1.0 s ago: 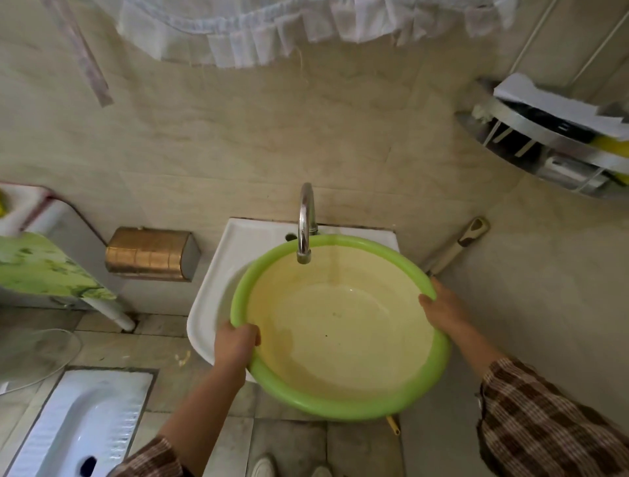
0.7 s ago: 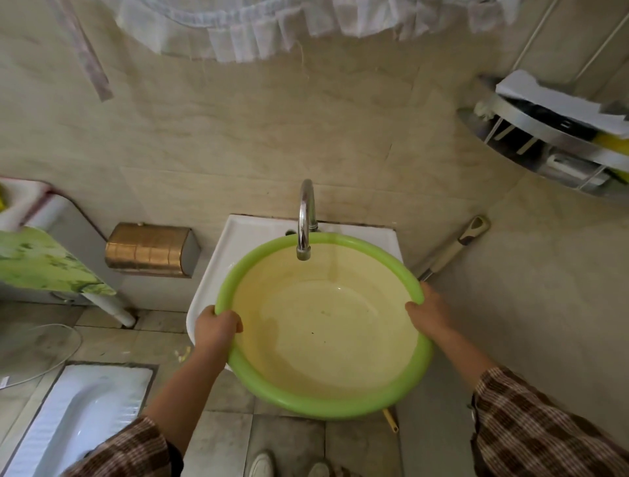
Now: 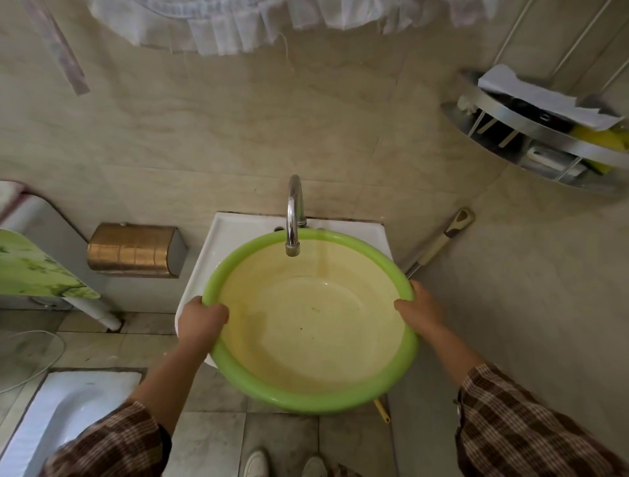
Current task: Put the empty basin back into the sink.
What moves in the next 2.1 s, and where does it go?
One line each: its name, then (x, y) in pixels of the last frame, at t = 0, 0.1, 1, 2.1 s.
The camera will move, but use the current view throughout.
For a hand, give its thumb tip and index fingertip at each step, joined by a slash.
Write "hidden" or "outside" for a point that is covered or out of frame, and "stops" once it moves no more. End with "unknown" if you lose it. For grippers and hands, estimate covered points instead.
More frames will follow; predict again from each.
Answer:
green-rimmed yellow plastic basin: (310, 320) (308, 320) (279, 317) (293, 319)
left hand: (227, 314)/(220, 311) (223, 317)/(218, 311) (192, 308)/(187, 305) (197, 314)/(186, 272)
right hand: (396, 303)/(399, 287) (393, 305)/(397, 288) (373, 307)/(372, 289) (380, 305)/(378, 289)

